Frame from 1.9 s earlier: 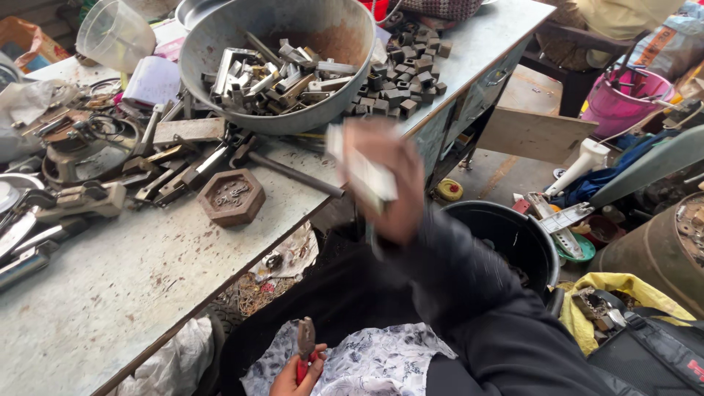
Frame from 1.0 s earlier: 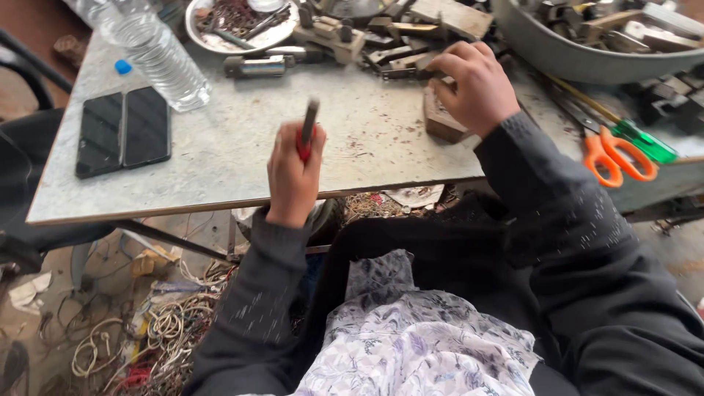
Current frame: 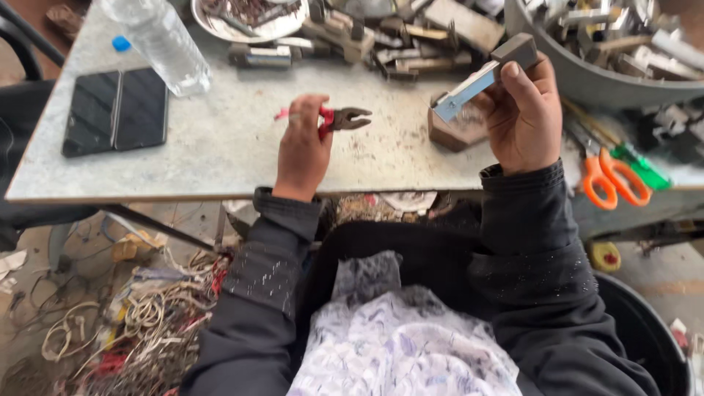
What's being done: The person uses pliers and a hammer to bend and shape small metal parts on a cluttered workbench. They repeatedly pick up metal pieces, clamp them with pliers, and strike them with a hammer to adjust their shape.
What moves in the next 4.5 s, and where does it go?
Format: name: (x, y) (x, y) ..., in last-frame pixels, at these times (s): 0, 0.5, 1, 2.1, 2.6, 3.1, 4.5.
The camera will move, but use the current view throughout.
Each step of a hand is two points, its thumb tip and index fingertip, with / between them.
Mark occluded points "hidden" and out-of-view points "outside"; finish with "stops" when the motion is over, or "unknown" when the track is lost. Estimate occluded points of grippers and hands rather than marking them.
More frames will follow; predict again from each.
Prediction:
red-handled pliers: (327, 119) (374, 187) (473, 276) (491, 257) (475, 260) (481, 267) (481, 290)
metal door latch with dark block end: (484, 79) (512, 185) (582, 237) (582, 313) (539, 381) (611, 356) (532, 376)
left hand: (331, 129)/(326, 99) (385, 180)/(384, 160) (486, 291)/(480, 266) (491, 271)/(511, 224) (467, 265)/(502, 241) (477, 260)/(506, 236) (469, 288)/(517, 269)
right hand: (514, 68)/(516, 52) (547, 192)/(537, 190) (614, 260)/(604, 245) (575, 353)/(584, 322) (545, 395)/(552, 330) (637, 392)/(641, 330) outside/(536, 334)

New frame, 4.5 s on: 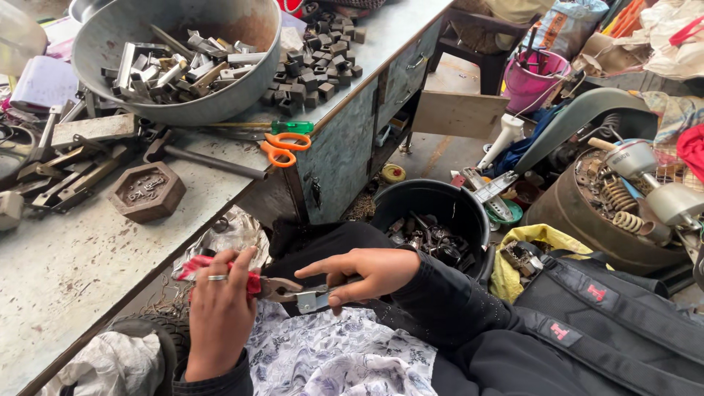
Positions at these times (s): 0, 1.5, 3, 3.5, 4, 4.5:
red-handled pliers: (251, 284) (323, 331) (321, 324) (77, 266) (63, 256) (55, 257)
metal door latch with dark block end: (322, 298) (345, 295) (360, 300) (129, 197) (116, 196) (123, 201)
hammer with dark handle: (204, 161) (204, 161) (204, 161) (204, 161) (195, 162) (165, 138)
left hand: (249, 290)/(249, 249) (341, 346)/(333, 327) (321, 334)/(315, 330) (71, 272)/(60, 278) (59, 264)/(43, 260) (35, 260)/(31, 245)
right hand: (331, 302)/(297, 273) (353, 318)/(346, 300) (376, 319)/(340, 292) (264, 219)/(254, 195) (230, 175)/(219, 156) (222, 180)/(209, 146)

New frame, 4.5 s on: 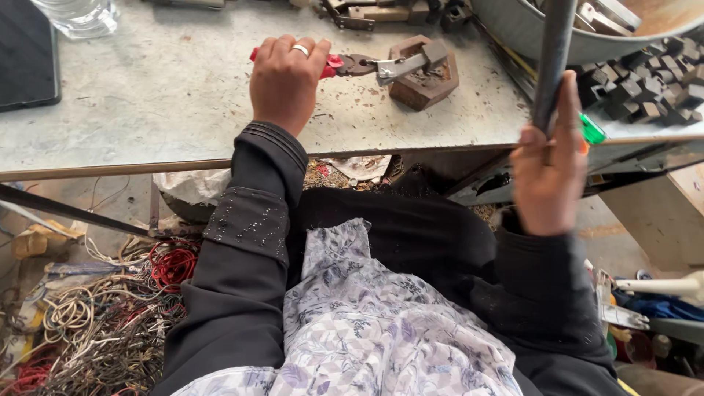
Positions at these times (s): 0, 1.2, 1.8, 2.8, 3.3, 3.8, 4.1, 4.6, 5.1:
red-handled pliers: (327, 65) (325, 70) (319, 75) (311, 73) (315, 74) (318, 72) (310, 75) stops
metal door latch with dark block end: (411, 64) (390, 62) (386, 64) (381, 59) (386, 63) (386, 62) (380, 62) stops
hammer with dark handle: (553, 55) (482, 97) (506, 143) (471, 157) (471, 159) (487, 159) (472, 157) stops
left hand: (314, 55)/(323, 39) (320, 72)/(312, 69) (312, 79)/(302, 76) (310, 76)/(298, 73) (316, 75)/(306, 71) (317, 75)/(310, 67) (309, 79)/(300, 77) stops
right hand: (533, 134)/(564, 94) (480, 152)/(495, 105) (483, 185)/(515, 148) (454, 198)/(480, 160) (453, 197)/(480, 161) (465, 199)/(500, 162) (454, 198)/(481, 161) stops

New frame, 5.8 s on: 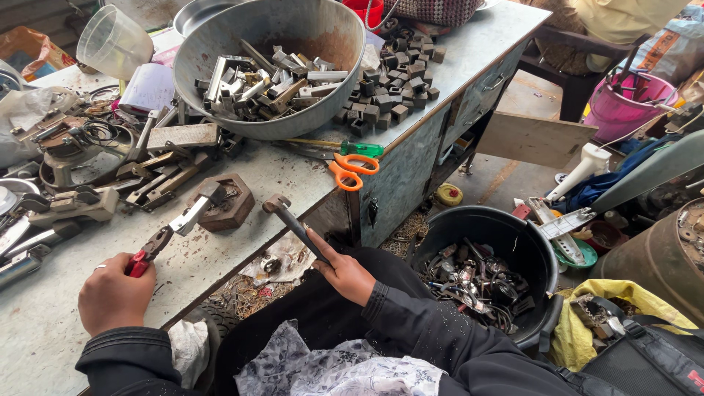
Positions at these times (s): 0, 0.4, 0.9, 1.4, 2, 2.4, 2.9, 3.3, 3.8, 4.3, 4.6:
red-handled pliers: (144, 256) (143, 256) (145, 256) (143, 254) (157, 245) (159, 246) (153, 240) (155, 246) (155, 245) (148, 241) (136, 221)
metal door latch with dark block end: (198, 208) (197, 207) (198, 208) (196, 207) (211, 199) (211, 202) (205, 198) (209, 203) stops
hammer with dark handle: (299, 231) (299, 231) (300, 231) (300, 230) (290, 146) (256, 183) (239, 191) (258, 201) (246, 201) (296, 225) (284, 198)
left hand: (146, 260)/(135, 262) (145, 259)/(135, 262) (144, 260)/(137, 263) (143, 258)/(135, 258) (153, 251)/(145, 255) (155, 251)/(145, 254) (152, 249)/(143, 254) (152, 252)/(144, 254) (156, 250)/(148, 255) (126, 246)/(132, 228) (106, 215)/(117, 201)
right hand: (314, 265)/(312, 226) (314, 265)/(312, 226) (314, 265)/(312, 226) (314, 265)/(312, 226) (340, 217)/(311, 180) (289, 208)/(271, 186) (278, 219)/(262, 191) (276, 201)/(271, 178) (276, 228)/(260, 191) (318, 262)/(308, 229) (313, 239)/(298, 203)

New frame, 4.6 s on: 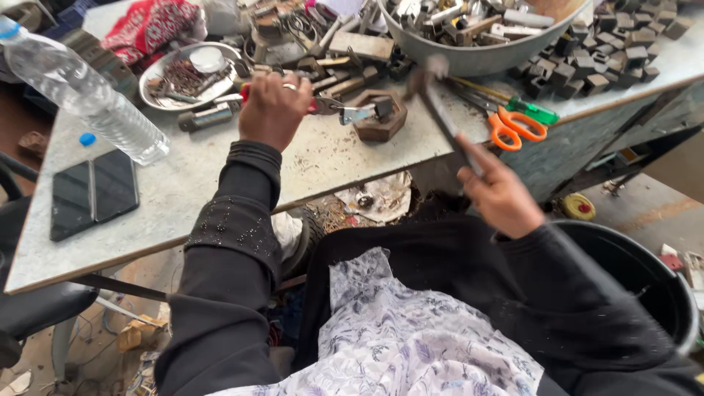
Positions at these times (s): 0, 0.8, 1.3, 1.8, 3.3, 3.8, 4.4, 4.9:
red-handled pliers: (308, 105) (310, 98) (282, 119) (291, 145) (310, 145) (310, 142) (302, 140) (299, 139)
metal door latch with dark block end: (366, 111) (364, 108) (348, 114) (342, 114) (351, 112) stops
hammer with dark handle: (445, 123) outside (413, 135) (441, 159) (404, 107) (424, 134) (491, 58) (412, 68)
left hand: (289, 91)/(300, 82) (293, 78)/(295, 82) (271, 116)/(265, 116) (304, 151)/(283, 169) (318, 149)/(294, 155) (313, 145)/(298, 148) (298, 141)/(290, 142) (286, 139)/(288, 139)
right hand: (458, 174)/(455, 134) (480, 117)/(499, 68) (423, 184)/(430, 146) (446, 197)/(453, 163) (428, 147)/(425, 107) (434, 168)/(433, 135) (489, 142)/(505, 89) (444, 147)/(442, 100)

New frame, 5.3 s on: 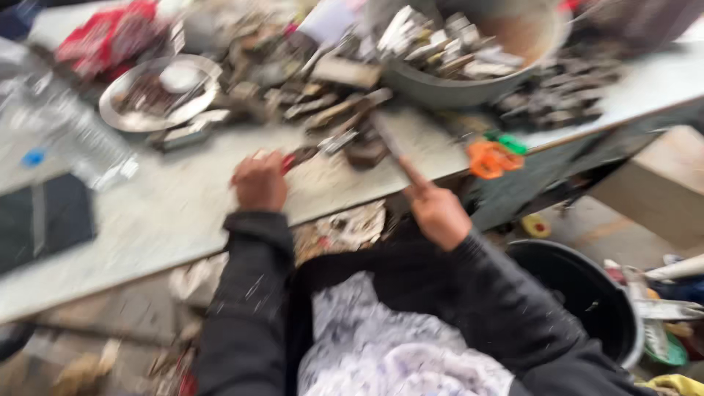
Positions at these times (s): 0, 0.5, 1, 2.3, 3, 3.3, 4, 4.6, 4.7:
red-handled pliers: (288, 163) (285, 162) (292, 165) (273, 170) (405, 256) (420, 309) (417, 332) (436, 314) (435, 311)
metal door latch with dark block end: (343, 139) (339, 138) (338, 135) (316, 177) (454, 268) (463, 320) (463, 345) (501, 313) (500, 311)
hammer with dark handle: (394, 146) (432, 173) (436, 174) (407, 145) stops
left hand: (277, 162)/(280, 162) (301, 168)/(270, 169) (302, 173)/(284, 167) (282, 177)/(264, 173) (407, 267)/(400, 253) (423, 323)/(429, 306) (420, 347)/(426, 332) (441, 329)/(440, 307) (441, 328)/(435, 305)
right hand: (411, 195)/(411, 161) (440, 213)/(446, 182) (442, 221)/(447, 186) (394, 190)/(393, 150) (474, 290)/(462, 251) (489, 332)/(462, 312) (474, 357)/(452, 337) (503, 326)/(496, 294) (507, 326)/(500, 294)

